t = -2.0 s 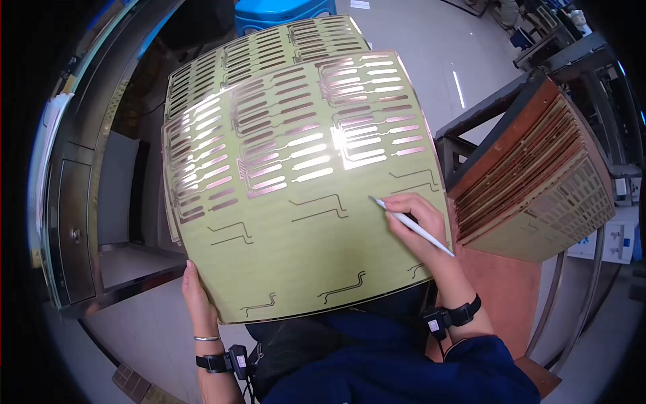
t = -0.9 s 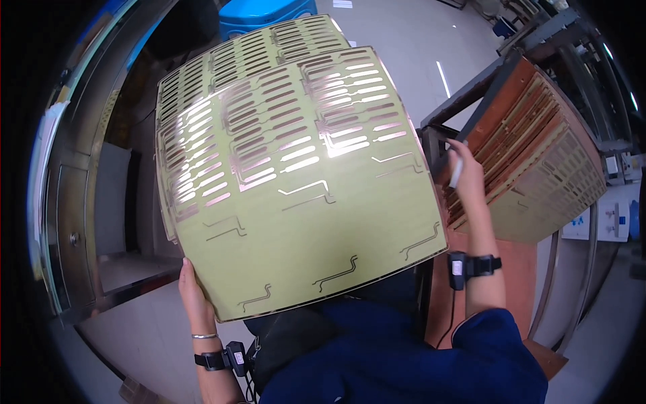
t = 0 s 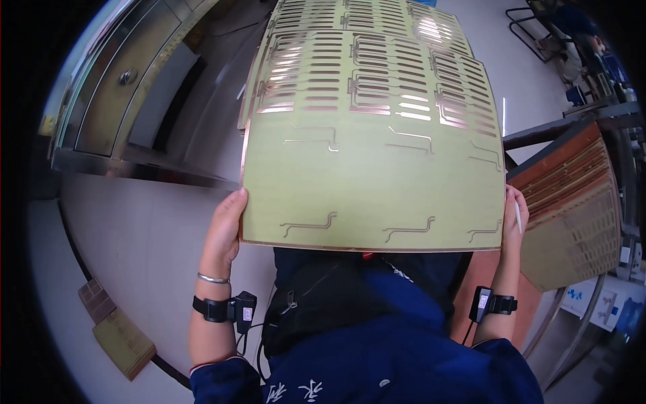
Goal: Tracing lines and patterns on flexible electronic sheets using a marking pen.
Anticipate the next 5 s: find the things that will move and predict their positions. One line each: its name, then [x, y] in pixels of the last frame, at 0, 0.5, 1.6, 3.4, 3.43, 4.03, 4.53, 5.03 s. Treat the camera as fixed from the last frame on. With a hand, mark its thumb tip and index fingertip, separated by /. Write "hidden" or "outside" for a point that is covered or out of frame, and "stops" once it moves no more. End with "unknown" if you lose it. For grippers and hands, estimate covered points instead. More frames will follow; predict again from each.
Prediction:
green circuit sheet with copper traces: [376, 129] [389, 135] [382, 122] [389, 109] [389, 108] [385, 108] [394, 99] [403, 92]
white pen-like marking tool: [518, 212] [522, 213] [511, 204] [513, 216] [512, 215] [532, 148] [533, 126] [550, 136]
left hand: [243, 189]/[258, 193] [252, 177]/[256, 174] [240, 176]/[256, 176] [247, 163]/[264, 166] [247, 164]/[264, 166] [241, 177]/[259, 178] [226, 164]/[239, 168] [227, 98]/[234, 117]
right hand: [510, 190]/[501, 189] [515, 190]/[510, 180] [509, 182]/[508, 171] [514, 197]/[519, 184] [514, 197]/[519, 184] [527, 130]/[518, 124] [520, 101]/[510, 100] [537, 109]/[527, 110]

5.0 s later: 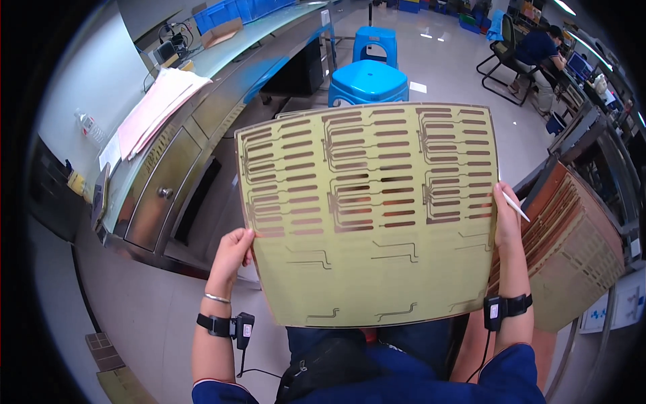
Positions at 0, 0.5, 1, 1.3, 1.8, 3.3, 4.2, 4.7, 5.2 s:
green circuit sheet with copper traces: [371, 217] [386, 190] [426, 138] [410, 143] [399, 184] [397, 211] [393, 210] [390, 213] [389, 214]
white pen-like marking tool: [514, 205] [543, 213] [544, 238] [544, 242] [519, 261] [522, 244] [419, 155] [411, 155] [418, 149]
left hand: [250, 227]/[256, 241] [231, 160]/[238, 175] [274, 177]/[277, 163] [299, 179]/[305, 164] [293, 210]/[307, 200] [271, 172]/[290, 175] [265, 193]/[283, 193] [259, 201]/[278, 200] [258, 201]/[277, 200]
right hand: [497, 186]/[488, 190] [530, 181]/[515, 175] [542, 201]/[533, 185] [531, 211]/[524, 200] [507, 244]/[501, 241] [525, 223]/[525, 209] [392, 128]/[382, 109] [391, 124]/[381, 107] [392, 120]/[385, 102]

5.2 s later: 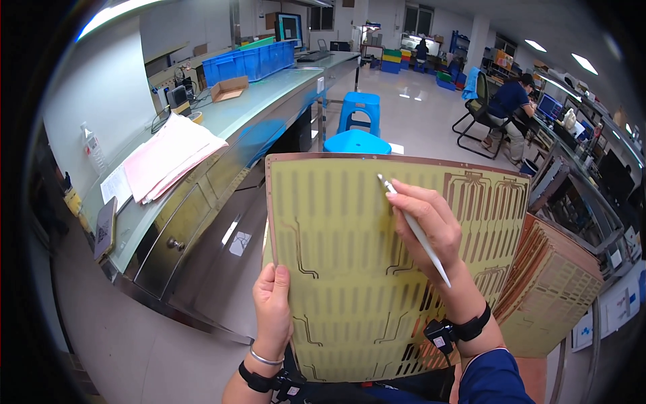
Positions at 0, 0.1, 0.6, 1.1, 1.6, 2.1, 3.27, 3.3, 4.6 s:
green circuit sheet with copper traces: [390, 277] [390, 276] [393, 270] [381, 275] [389, 280] [392, 282] [388, 286] stops
white pen-like marking tool: [415, 229] [416, 226] [516, 264] [502, 295] [497, 291] [499, 293] [496, 293] [497, 293] [491, 292]
left hand: [281, 266]/[296, 266] [282, 266]/[297, 265] [285, 255]/[301, 257] [284, 264]/[286, 248] outside/[320, 403] outside outside outside outside
right hand: [395, 207]/[394, 197] [397, 203]/[396, 192] [520, 242]/[518, 227] [487, 276]/[478, 276] [481, 274]/[472, 276] [481, 276]/[473, 277] [482, 277]/[474, 279] [481, 278]/[474, 279] [475, 277]/[467, 279]

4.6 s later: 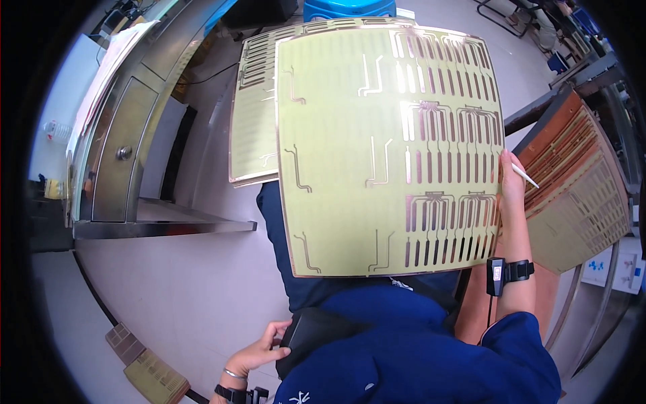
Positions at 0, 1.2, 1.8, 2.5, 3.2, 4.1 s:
green circuit sheet with copper traces: [394, 151] [388, 134] [374, 135] outside [396, 118] [367, 150]
white pen-like marking tool: [523, 175] [528, 182] [530, 167] [585, 106] hidden [501, 215]
left hand: [292, 352]/[291, 323] [255, 155]/[267, 152] [218, 155]/[227, 155] [126, 121]/[132, 101] [229, 147]/[263, 141] [246, 218]/[260, 218]
right hand: [505, 150]/[495, 150] [511, 150]/[501, 153] [505, 135]/[491, 134] [577, 76]/[573, 64] [529, 108]/[517, 93] [488, 196]/[484, 184]

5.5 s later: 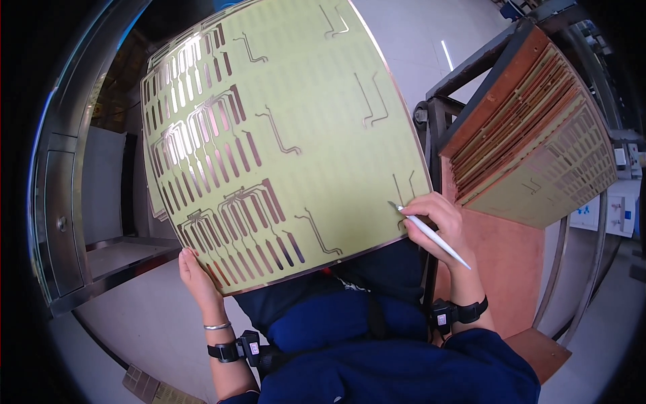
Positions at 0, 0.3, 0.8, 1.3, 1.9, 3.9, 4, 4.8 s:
green circuit sheet with copper traces: [278, 136] [278, 135] [273, 124] [271, 117] [280, 111] [293, 157] [290, 152] [270, 145]
white pen-like marking tool: [432, 235] [434, 233] [466, 205] [458, 183] [477, 189] [356, 170] [269, 155] [243, 154]
left hand: [184, 250]/[196, 256] [185, 250]/[197, 256] [186, 251]/[201, 256] [185, 253]/[201, 259] [183, 248]/[201, 253] [211, 213]/[226, 215] stops
right hand: [409, 222]/[409, 210] [410, 219]/[410, 209] [452, 177]/[442, 169] [441, 155]/[434, 141] [450, 158]/[435, 143] [323, 140]/[316, 115] [250, 149]/[237, 137] [230, 147]/[216, 141]

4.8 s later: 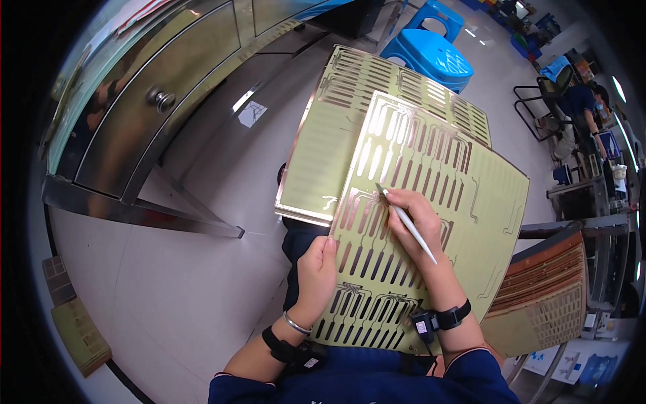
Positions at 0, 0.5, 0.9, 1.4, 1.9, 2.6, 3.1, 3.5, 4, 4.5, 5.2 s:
green circuit sheet with copper traces: [424, 230] [422, 229] [426, 231] [426, 241] [439, 238] [476, 248] [535, 257] [533, 260] [568, 330] [507, 400] [550, 318]
white pen-like marking tool: [408, 224] [407, 226] [422, 230] [491, 304] [508, 312] [522, 322] [532, 358] [521, 350] outside outside [546, 327]
left hand: [331, 240]/[337, 250] [331, 241]/[335, 251] [327, 242]/[334, 250] [318, 240]/[326, 256] [314, 208]/[325, 215] [300, 160]/[310, 151] [399, 268]/[402, 256] [459, 346]/[464, 317] [285, 188]/[278, 170] [281, 179]/[275, 167] [286, 201]/[277, 179]
right hand: [395, 208]/[393, 197] [390, 211]/[387, 200] [406, 216]/[405, 204] [499, 285]/[500, 275] [505, 289]/[496, 285] [525, 301]/[521, 283] [545, 333]/[550, 318] [535, 324]/[539, 309] outside/[546, 390] outside [556, 316]/[566, 317]

